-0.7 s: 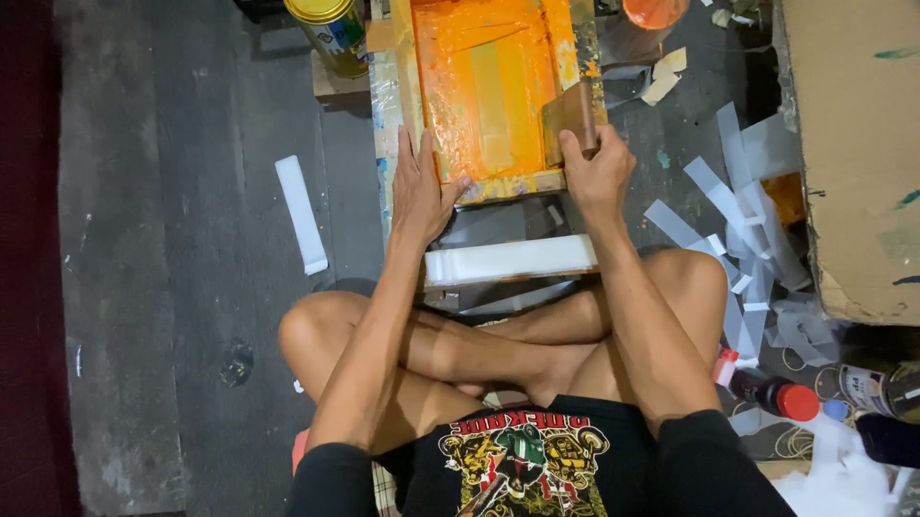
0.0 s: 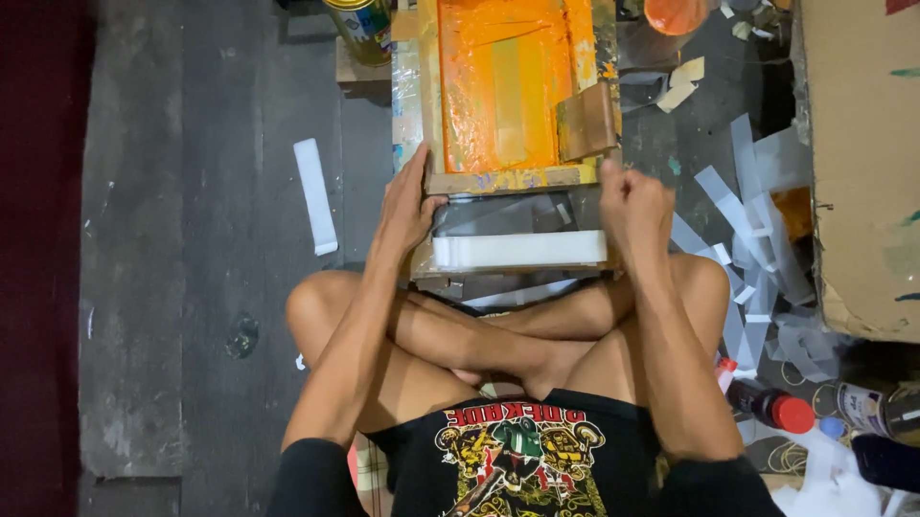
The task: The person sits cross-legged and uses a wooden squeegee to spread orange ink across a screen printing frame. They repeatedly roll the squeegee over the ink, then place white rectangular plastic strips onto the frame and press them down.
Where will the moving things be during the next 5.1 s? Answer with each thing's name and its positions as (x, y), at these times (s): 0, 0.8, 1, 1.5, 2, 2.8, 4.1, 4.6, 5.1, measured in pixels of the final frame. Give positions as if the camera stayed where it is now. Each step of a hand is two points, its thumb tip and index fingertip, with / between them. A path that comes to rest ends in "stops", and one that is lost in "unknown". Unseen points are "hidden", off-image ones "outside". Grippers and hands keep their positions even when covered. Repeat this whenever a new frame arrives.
wooden screen printing frame with orange ink: (507, 80) (532, 15) (529, 17) (526, 36) (513, 79) (510, 104) stops
translucent white plastic strip: hidden (510, 134) (507, 141) (502, 151) (536, 207) (292, 160) (317, 188) stops
left hand: (448, 196)/(423, 141) (413, 69)/(354, 19) (414, 70)/(354, 18) (417, 86)/(362, 34) (444, 169)/(386, 95) (297, 162)/(311, 176) (309, 214)/(313, 207) (313, 185)/(318, 175) (495, 258)/(490, 228)
right hand: (610, 169)/(615, 210) (516, 209)/(509, 191) (515, 209)/(512, 183) (517, 216)/(519, 201) (580, 189)/(574, 175) (329, 198)/(321, 157) (329, 210)/(326, 210) (378, 191)/(377, 193) (537, 238)/(545, 221)

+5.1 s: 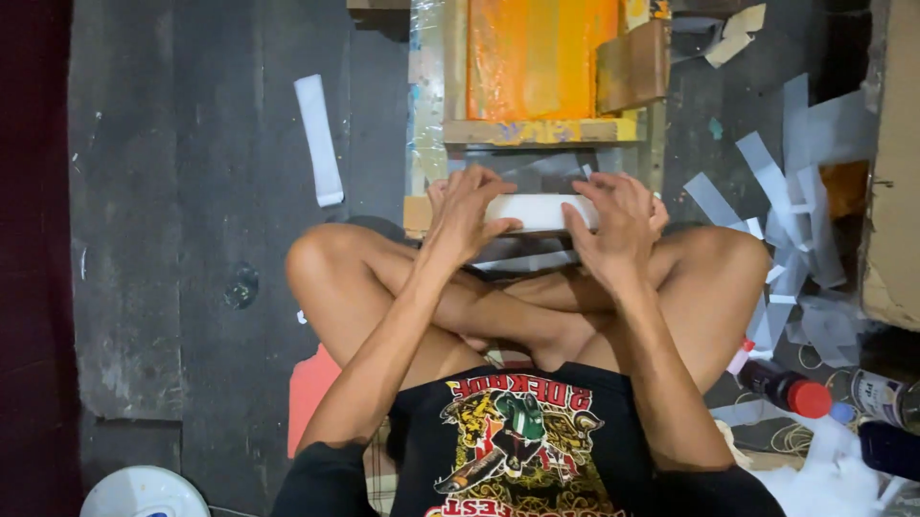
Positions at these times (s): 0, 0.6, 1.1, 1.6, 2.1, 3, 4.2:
translucent white plastic strip: hidden (559, 208) (548, 204) (558, 214) (552, 208) (557, 197) (639, 175)
left hand: (515, 226)/(513, 192) (544, 223)/(547, 192) (497, 206)/(504, 203) (504, 233)/(515, 222) (481, 206)/(488, 196) (505, 199)/(503, 198) (507, 247)/(531, 197)
right hand: (565, 206)/(576, 188) (576, 215)/(587, 218) (610, 220)/(603, 200) (547, 202)/(533, 203) (609, 199)/(608, 204) (654, 187)/(653, 170) (731, 167)/(727, 173)

